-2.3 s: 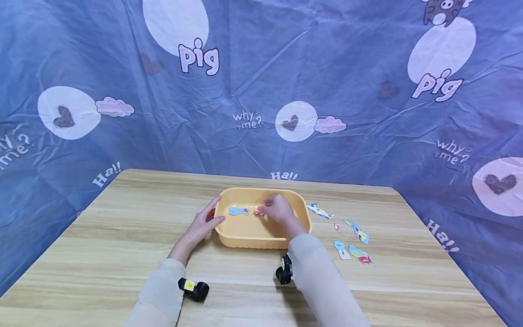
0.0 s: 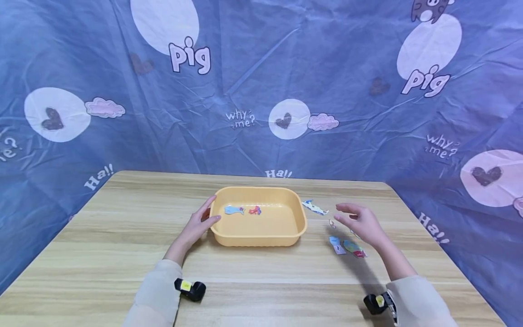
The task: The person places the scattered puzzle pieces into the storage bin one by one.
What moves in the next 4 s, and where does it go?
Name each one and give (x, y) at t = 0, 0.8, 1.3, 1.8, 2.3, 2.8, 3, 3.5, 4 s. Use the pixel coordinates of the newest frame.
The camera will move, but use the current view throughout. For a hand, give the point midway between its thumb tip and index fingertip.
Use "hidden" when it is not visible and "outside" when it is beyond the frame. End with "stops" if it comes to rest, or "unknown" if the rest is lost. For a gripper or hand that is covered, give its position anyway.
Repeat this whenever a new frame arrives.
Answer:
green and red mermaid puzzle piece: (354, 248) (354, 248) (354, 248) (353, 247) (353, 247) (353, 248) (353, 247) (355, 246) (352, 229)
right hand: (342, 212) (365, 245) (366, 251) (364, 253) (365, 253) (365, 253) (365, 252) (367, 249) (364, 233)

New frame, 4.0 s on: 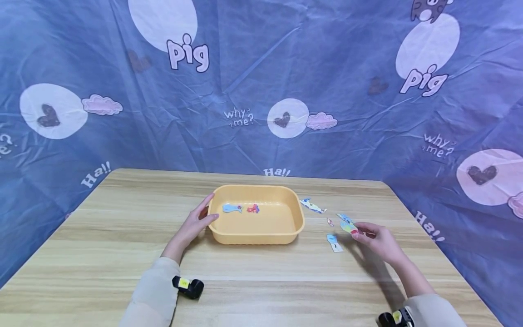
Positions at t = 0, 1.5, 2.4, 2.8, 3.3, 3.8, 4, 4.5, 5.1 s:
green and red mermaid puzzle piece: (350, 228) (293, 189) (271, 192) (268, 195) (266, 201) (266, 204) (267, 205) (268, 207) (268, 209)
right hand: (361, 232) (302, 191) (280, 196) (276, 199) (275, 205) (277, 209) stops

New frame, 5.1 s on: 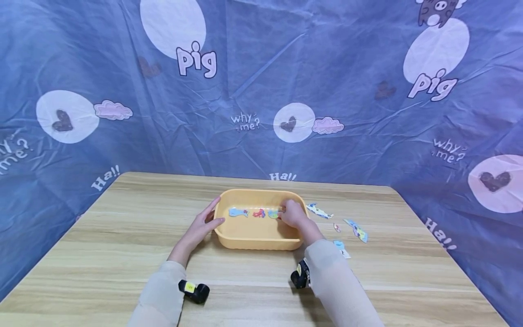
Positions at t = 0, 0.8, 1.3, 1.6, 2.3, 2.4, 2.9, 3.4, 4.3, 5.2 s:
right hand: (285, 214) (286, 199) (307, 199) (329, 203) (362, 217) (364, 219) (371, 239) stops

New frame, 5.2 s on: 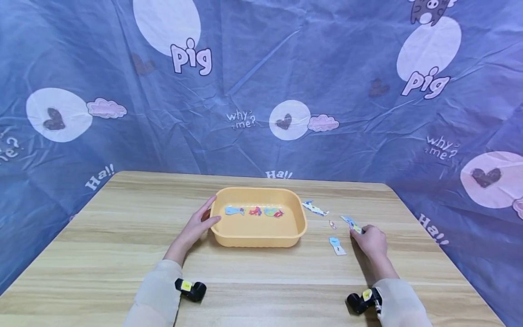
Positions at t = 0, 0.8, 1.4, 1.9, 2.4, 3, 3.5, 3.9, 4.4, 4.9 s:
long blue and yellow puzzle piece: (353, 225) (353, 224) (353, 225) (350, 220) (339, 208) (316, 197) (294, 191) (277, 192) (262, 196) (250, 203)
right hand: (366, 236) (364, 238) (366, 238) (364, 226) (354, 211) (330, 200) (306, 193) (288, 194) (271, 198) (259, 205)

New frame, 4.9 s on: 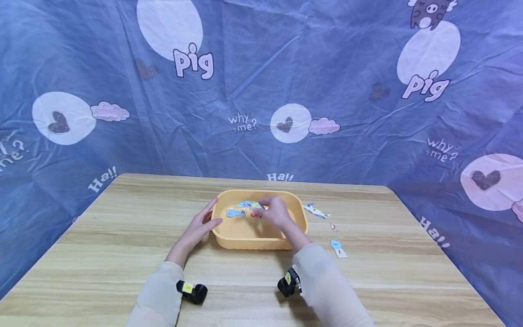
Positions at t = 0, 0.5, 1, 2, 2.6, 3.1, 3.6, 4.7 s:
long blue and yellow puzzle piece: (251, 205) (244, 211) (240, 217) (237, 222) (236, 222) (235, 223) (239, 224) (239, 224)
right hand: (260, 207) (252, 214) (247, 220) (249, 227) (249, 228) (248, 227) (250, 210) (308, 202)

